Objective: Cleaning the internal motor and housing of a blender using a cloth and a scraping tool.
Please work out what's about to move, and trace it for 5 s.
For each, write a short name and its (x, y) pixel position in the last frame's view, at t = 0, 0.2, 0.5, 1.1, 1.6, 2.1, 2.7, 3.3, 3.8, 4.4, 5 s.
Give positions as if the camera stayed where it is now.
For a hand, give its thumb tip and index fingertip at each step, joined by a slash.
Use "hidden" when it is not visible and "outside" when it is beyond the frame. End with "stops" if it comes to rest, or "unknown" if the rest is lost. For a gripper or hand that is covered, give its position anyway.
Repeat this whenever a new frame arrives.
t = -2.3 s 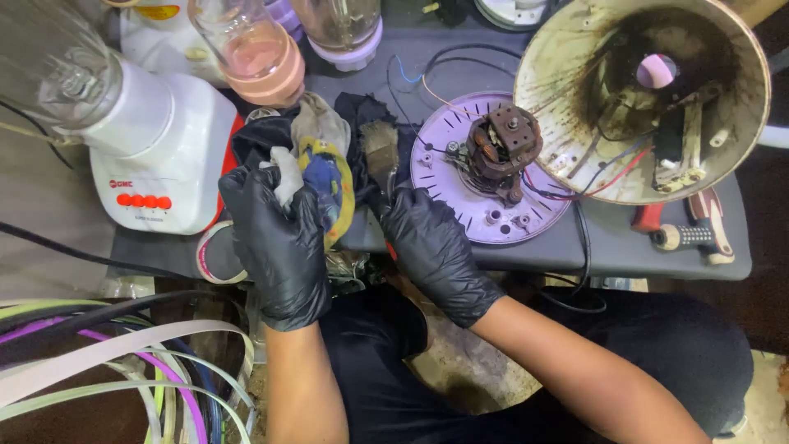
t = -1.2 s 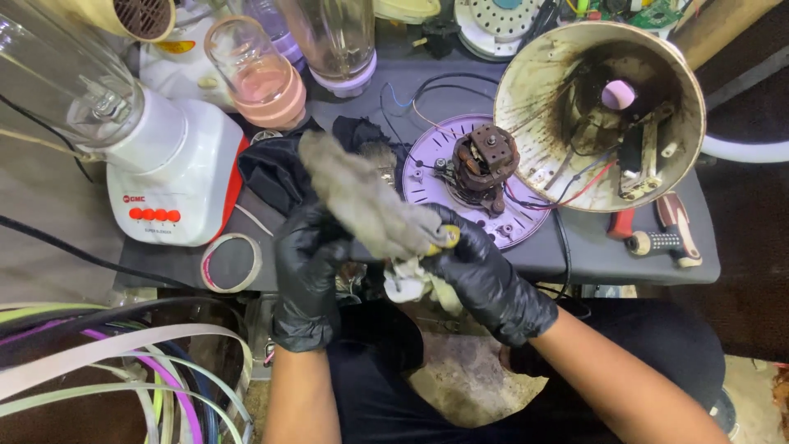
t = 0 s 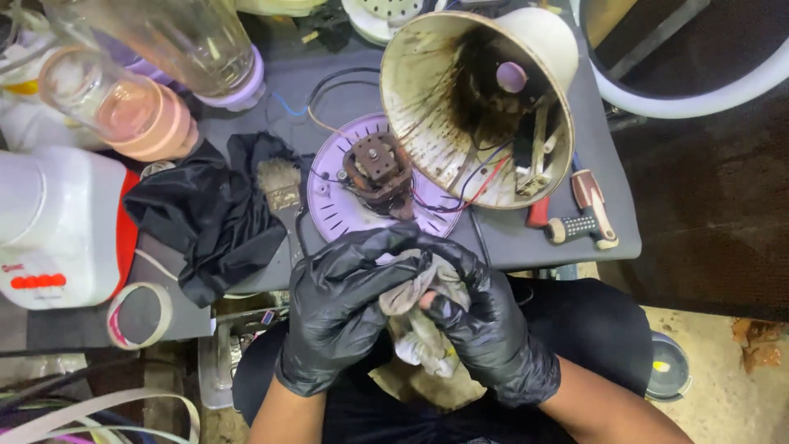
grey rag with yellow and blue patch: (422, 302) (441, 281) (470, 225) (550, 210) (528, 214) (517, 211) (531, 210) (529, 207) (524, 198) (479, 200) (507, 195)
cream blender housing with grimy interior: (478, 109) (478, 109) (478, 109) (481, 96) (480, 93) (475, 93) (478, 95) (476, 93) (474, 90) (475, 90) (473, 80)
left hand: (386, 299)/(413, 258) (397, 281)/(417, 252) (330, 115)/(330, 89) (404, 95)/(400, 67) (397, 100)/(394, 85) (400, 98)/(398, 85) (397, 117)/(398, 112) (398, 115)/(393, 110) (394, 118)/(391, 114) (394, 115)/(392, 111) (402, 86)/(406, 77)
right hand: (419, 293)/(415, 239) (422, 270)/(429, 240) (460, 182)/(470, 155) (427, 153)/(449, 153) (413, 136)/(450, 140) (416, 132)/(439, 133) (421, 121)/(438, 132) (428, 141)/(435, 149) (422, 133)/(421, 128) (440, 124)/(434, 111) (406, 121)/(418, 114)

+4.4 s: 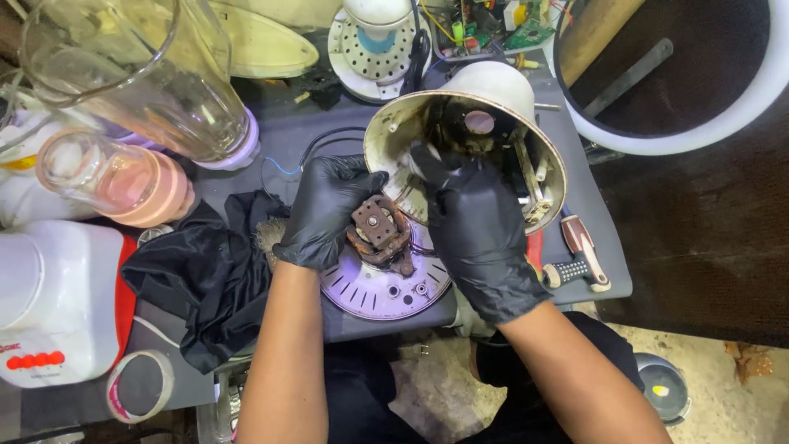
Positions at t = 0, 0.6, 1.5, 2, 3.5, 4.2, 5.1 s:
grey rag with yellow and blue patch: (475, 253) (501, 242) (500, 230) (499, 236) (499, 241) (495, 236) (493, 231)
left hand: (390, 175)/(388, 169) (398, 153)/(400, 143) (381, 162)/(390, 149) (389, 175)/(396, 167) (366, 166)/(373, 151) (368, 167)/(372, 155) (368, 165)/(374, 146)
right hand: (435, 182)/(428, 170) (401, 176)/(412, 167) (368, 177)/(392, 178) (399, 168)/(386, 164) (409, 180)/(381, 164) (414, 172)/(384, 155) (381, 165)/(373, 152)

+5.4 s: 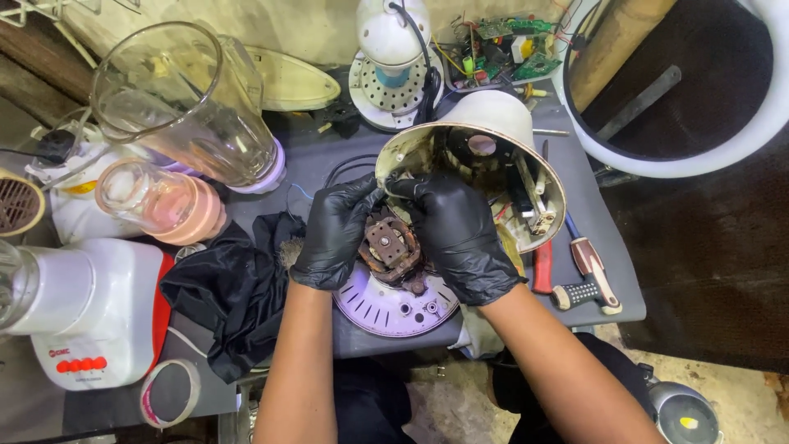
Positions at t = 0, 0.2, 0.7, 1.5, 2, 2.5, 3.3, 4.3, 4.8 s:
grey rag with yellow and blue patch: (503, 253) (505, 257) (498, 272) (501, 265) stops
right hand: (401, 200)/(391, 188) (407, 207)/(399, 199) (412, 216)/(416, 219) (417, 212)/(425, 219) (417, 198)/(421, 196) (422, 198)/(432, 206) (410, 176)/(418, 170) (423, 205)/(435, 222) (414, 210)/(417, 216)

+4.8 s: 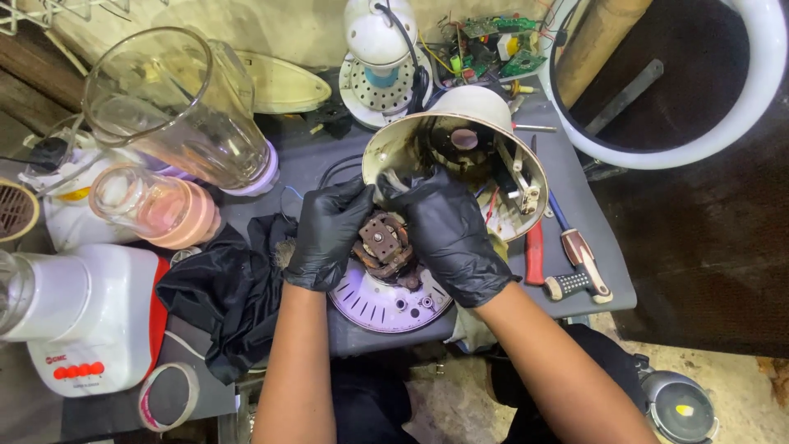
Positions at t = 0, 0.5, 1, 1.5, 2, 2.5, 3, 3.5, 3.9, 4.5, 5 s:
grey rag with yellow and blue patch: (491, 253) (440, 229) (488, 256) (509, 268) (477, 265) (504, 266) (500, 268) (497, 261) (497, 259) (499, 265) (505, 263)
right hand: (406, 207)/(409, 213) (445, 226)/(416, 216) (497, 218)/(507, 189) (518, 233)/(521, 203) (485, 223)/(479, 195) (435, 209)/(442, 209) (421, 209)/(438, 226) (410, 206)/(428, 223) (408, 195)/(426, 216) (417, 198)/(432, 226) (414, 206)/(434, 219)

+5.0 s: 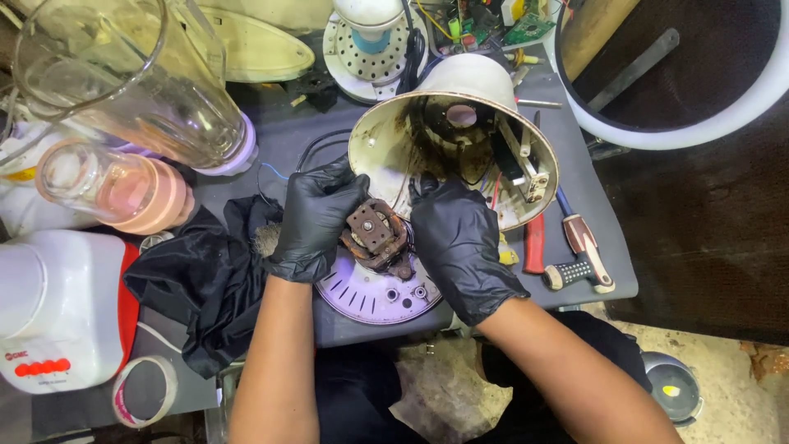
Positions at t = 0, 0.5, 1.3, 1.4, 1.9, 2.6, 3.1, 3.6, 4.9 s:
right hand: (407, 189)/(428, 203) (405, 176)/(422, 192) (400, 183)/(423, 191) (403, 178)/(426, 187) (406, 173)/(432, 179) (399, 158)/(412, 164) (422, 158)/(431, 177) (417, 168)/(434, 184) (402, 198)/(419, 203)

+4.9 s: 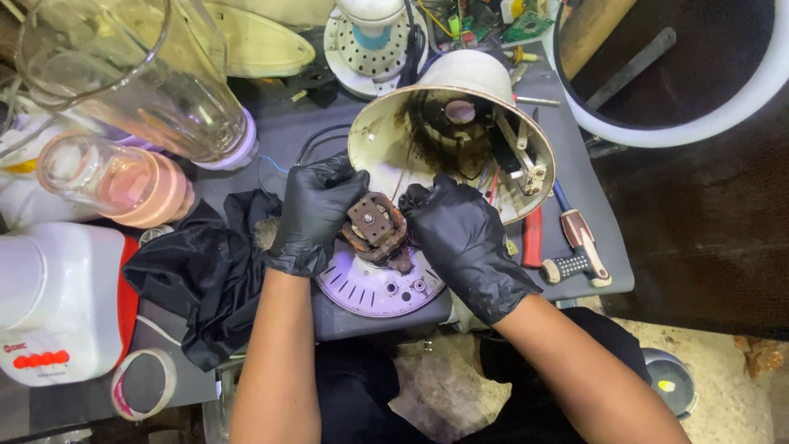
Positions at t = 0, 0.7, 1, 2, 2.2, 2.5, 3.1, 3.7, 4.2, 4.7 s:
grey rag with yellow and blue patch: (505, 249) (509, 250) (472, 309) (509, 248) (506, 243) (508, 249) (485, 258) (515, 259) (512, 260) (506, 268)
left hand: (377, 172)/(372, 158) (375, 170)/(372, 155) (376, 171)/(373, 157) (379, 169)/(374, 152) (378, 170)/(374, 154) (378, 170)/(373, 154) (372, 171)/(376, 155) (374, 171)/(370, 159) (373, 162)/(366, 150) (373, 151)/(368, 137)
right hand: (400, 197)/(417, 202) (398, 191)/(413, 199) (405, 197)/(423, 201) (418, 192)/(440, 197) (414, 192)/(430, 184) (405, 211)/(404, 192) (516, 227)/(472, 208) (562, 231)/(557, 199) (544, 226)/(542, 195) (527, 223)/(525, 195)

